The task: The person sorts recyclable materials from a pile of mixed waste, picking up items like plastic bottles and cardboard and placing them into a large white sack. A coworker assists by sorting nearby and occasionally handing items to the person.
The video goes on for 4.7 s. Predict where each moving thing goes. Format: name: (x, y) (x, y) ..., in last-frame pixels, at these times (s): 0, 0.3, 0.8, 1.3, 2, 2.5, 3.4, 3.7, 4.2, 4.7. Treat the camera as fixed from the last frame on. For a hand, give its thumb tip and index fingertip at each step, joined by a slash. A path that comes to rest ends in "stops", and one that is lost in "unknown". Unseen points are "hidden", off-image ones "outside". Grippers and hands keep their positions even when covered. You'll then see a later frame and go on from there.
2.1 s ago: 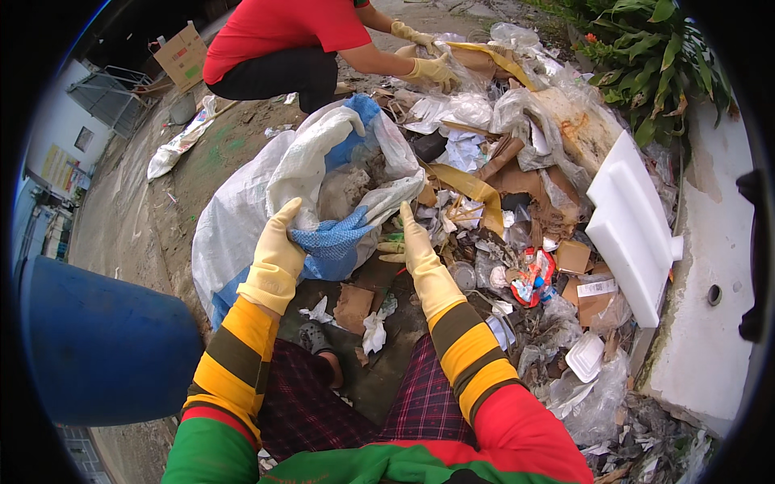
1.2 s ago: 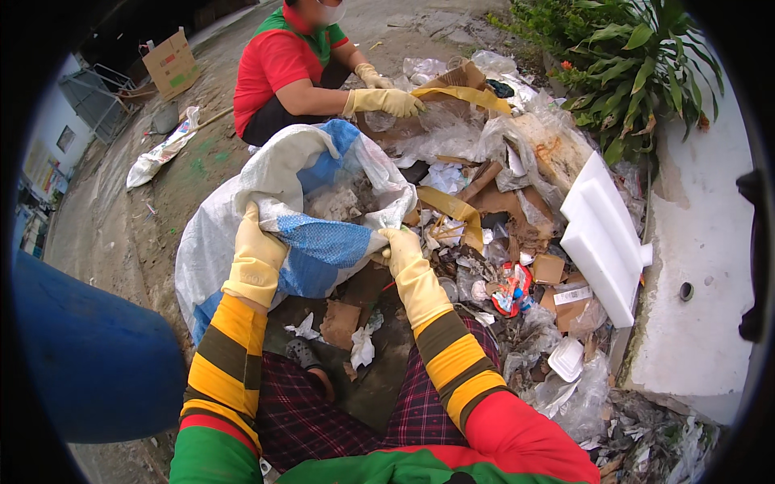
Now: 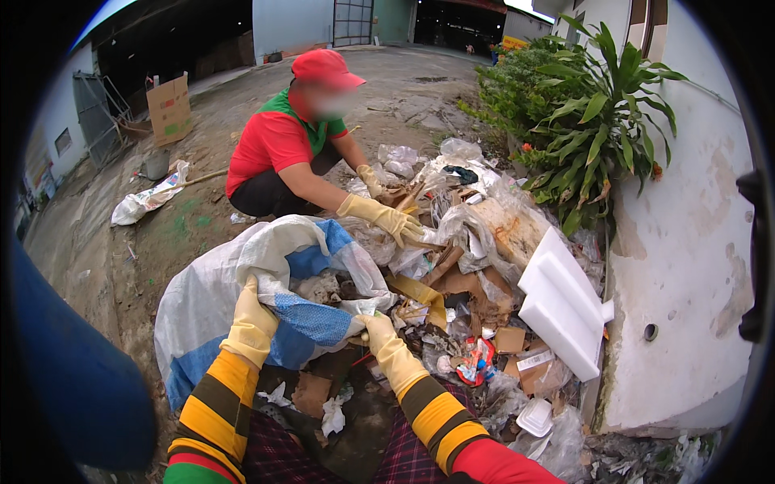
white and blue woven sack: (266, 296) (262, 302) (248, 305) (258, 293) (254, 298) (256, 297) (237, 300) (237, 303) (250, 296) (251, 291)
left hand: (253, 274)/(267, 270) (253, 276)/(269, 271) (244, 276)/(259, 272) (204, 260)/(226, 257) (241, 299)/(241, 297) (267, 296)/(267, 289) (229, 254)/(230, 252) (225, 249)/(234, 246) (242, 237)/(251, 231) (264, 239)/(267, 228)
right hand: (358, 316)/(358, 316) (359, 316)/(358, 316) (352, 315)/(349, 314) (391, 306)/(394, 297) (336, 311)/(358, 291) (334, 332)/(340, 308) (360, 279)/(357, 275) (357, 290)/(354, 284) (355, 281)/(358, 283) (366, 279)/(367, 283)

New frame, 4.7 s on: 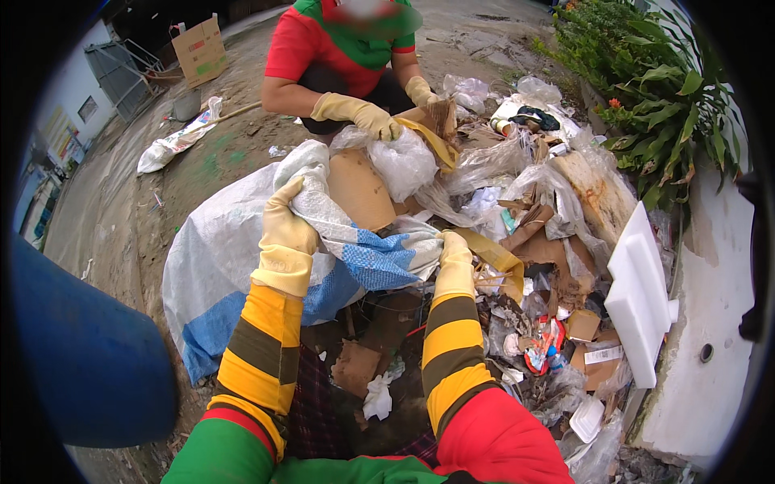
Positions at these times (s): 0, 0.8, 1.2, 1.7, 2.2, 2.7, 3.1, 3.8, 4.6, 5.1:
white and blue woven sack: (285, 248) (298, 264) (296, 249) (288, 282) (293, 248) (267, 242) (300, 239) (299, 248) (308, 250) (328, 251)
long clear plastic sheet: (541, 191) (541, 191) (541, 191) (541, 191) (541, 191) (541, 191) (434, 213) (424, 198) (371, 177) hidden
left hand: (301, 181)/(306, 165) (250, 170)/(257, 156) (212, 171)/(215, 154) (279, 187)/(280, 165) (294, 169)/(304, 151) (342, 154)/(348, 139) (331, 147)/(349, 145) (330, 169)/(338, 171) (322, 162)/(333, 154) (332, 170)/(340, 163)
right hand: (434, 231)/(434, 236) (438, 231)/(437, 235) (438, 221)/(439, 223) (456, 237)/(456, 236) (449, 167)/(452, 164) (355, 222)/(343, 221) (456, 230)/(452, 202) (518, 272)/(522, 252) (333, 217)/(328, 205) (512, 272)/(527, 227)

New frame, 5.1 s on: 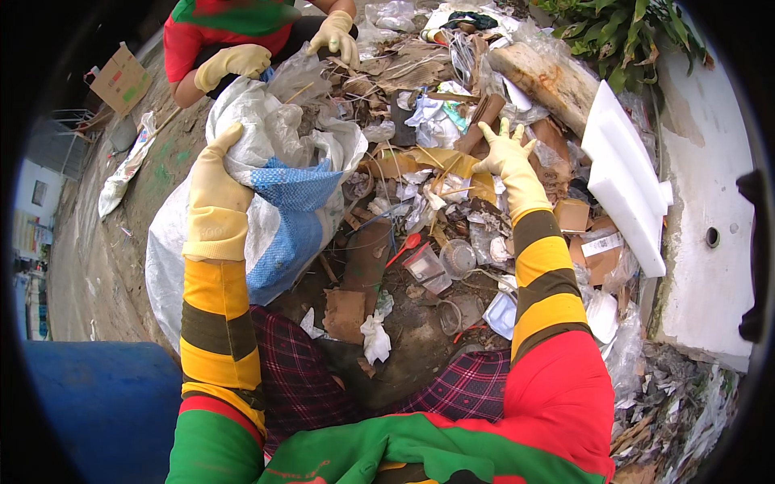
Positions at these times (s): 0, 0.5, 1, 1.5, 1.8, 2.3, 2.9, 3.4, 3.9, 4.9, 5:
white and blue woven sack: (260, 206) (263, 197) (252, 209) (200, 234) (187, 234) (196, 243) (190, 246) (162, 246) (183, 233) (279, 183) (271, 192)
yellow tape strip with scraps: (451, 163) (451, 163) (438, 157) (380, 102) (364, 151) (375, 137) stops
clear rectangular plastic container: (426, 269) (426, 269) (426, 269) (426, 269) (426, 269) (426, 269) (444, 192) hidden hidden hidden hidden
left hand: (235, 126)/(246, 118) (218, 133)/(229, 125) (249, 133)/(254, 130) (268, 130)/(272, 126) (237, 119)/(245, 114) (232, 117)/(244, 117) (235, 118)/(240, 118) (200, 121)/(202, 108) (212, 114)/(222, 108) (231, 150)/(215, 120) (229, 153)/(215, 121)
right hand: (474, 171)/(478, 122) (432, 191)/(425, 167) (459, 166)/(458, 167) (406, 100)/(406, 97) (312, 145)/(305, 137) (417, 114)/(411, 84) (464, 183)/(470, 177) (286, 115)/(290, 112) (528, 84)/(524, 83) (547, 281)/(560, 257) (554, 286)/(569, 269)

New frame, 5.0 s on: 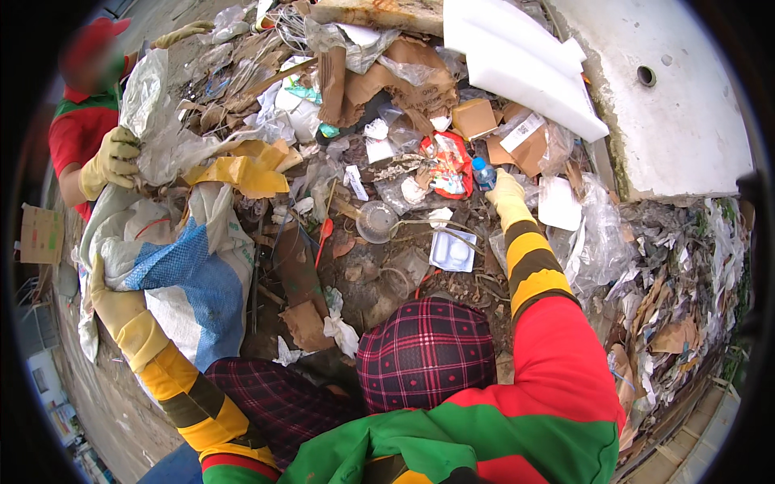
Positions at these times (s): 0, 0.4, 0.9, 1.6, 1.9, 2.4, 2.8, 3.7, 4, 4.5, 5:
white and blue woven sack: (176, 272) (184, 266) (186, 272) (164, 296) (138, 338) (98, 342) (54, 358) (88, 327) (103, 329) (94, 313) (95, 310)
red and white wrapper: (447, 165) (447, 165) (443, 163) (389, 129) (165, 182) (76, 279) (76, 279) hidden hidden hidden hidden
crumpled clear plastic cup: (527, 194) (534, 210) (445, 157) (414, 138) (222, 163) (164, 235) hidden hidden hidden hidden hidden
left hand: (126, 266)/(103, 250) (138, 269)/(112, 246) (140, 277)/(114, 248) (123, 248)/(128, 232) (122, 244)/(124, 230) (96, 292)/(97, 273) (54, 346)/(60, 326) (93, 275)/(116, 275) (107, 278)/(130, 286) (95, 273)/(114, 271) (100, 271)/(112, 266)
right hand: (492, 196)/(501, 172) (516, 233)/(522, 216) (448, 181)/(467, 149) (427, 154)/(430, 121) (250, 146)/(223, 130) (166, 224)/(151, 198) (121, 329)/(124, 306) (674, 170)/(672, 183) (609, 10)/(603, 17) (659, 219)/(652, 218) (628, 81)/(619, 90)

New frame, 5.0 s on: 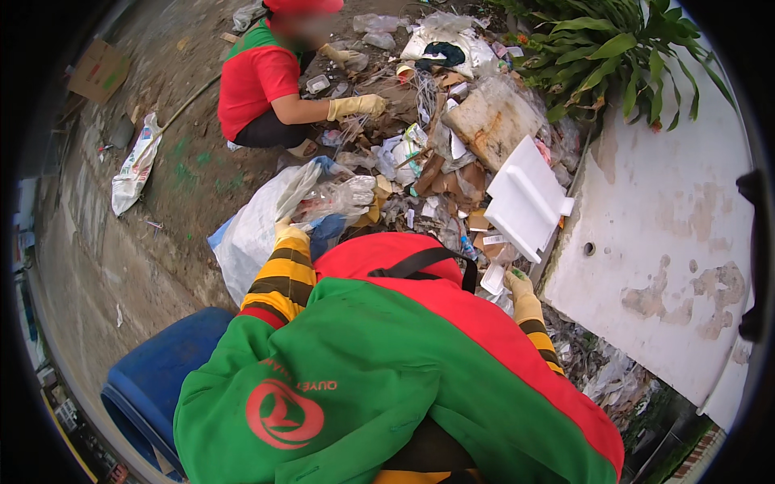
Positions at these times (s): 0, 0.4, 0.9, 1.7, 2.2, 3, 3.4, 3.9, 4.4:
right hand: (504, 273)/(510, 269) (493, 289)/(497, 288) (493, 291)/(496, 289) (484, 295)/(486, 293) (481, 292)/(481, 292) stops

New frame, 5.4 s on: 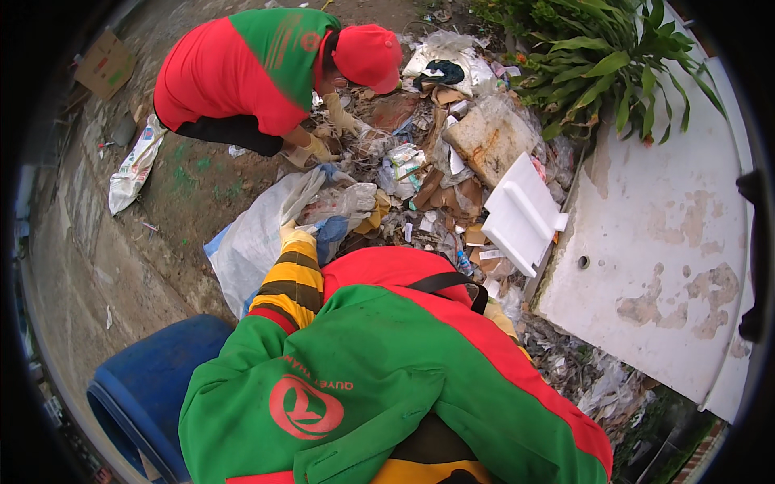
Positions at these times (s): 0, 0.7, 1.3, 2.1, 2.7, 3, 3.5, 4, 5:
white and blue woven sack: (269, 232) (267, 233) (267, 233) (269, 230) (258, 214) (253, 226) (258, 240) (244, 267) (219, 269)
left hand: (292, 213)/(298, 211) (289, 216)/(298, 215) (288, 214)/(295, 215) (290, 210)/(296, 209) (269, 202)/(276, 194) (257, 200)/(267, 190) (232, 239)/(241, 230) (253, 269)/(256, 267) (220, 233)/(224, 227)
right hand: (472, 297)/(475, 294) (469, 295)/(471, 291) (469, 295)/(471, 292) (474, 291)/(476, 288) (365, 205)/(357, 218) (333, 198)/(324, 206) (330, 225)/(336, 216) (354, 243)/(345, 239) (294, 201)/(288, 189)

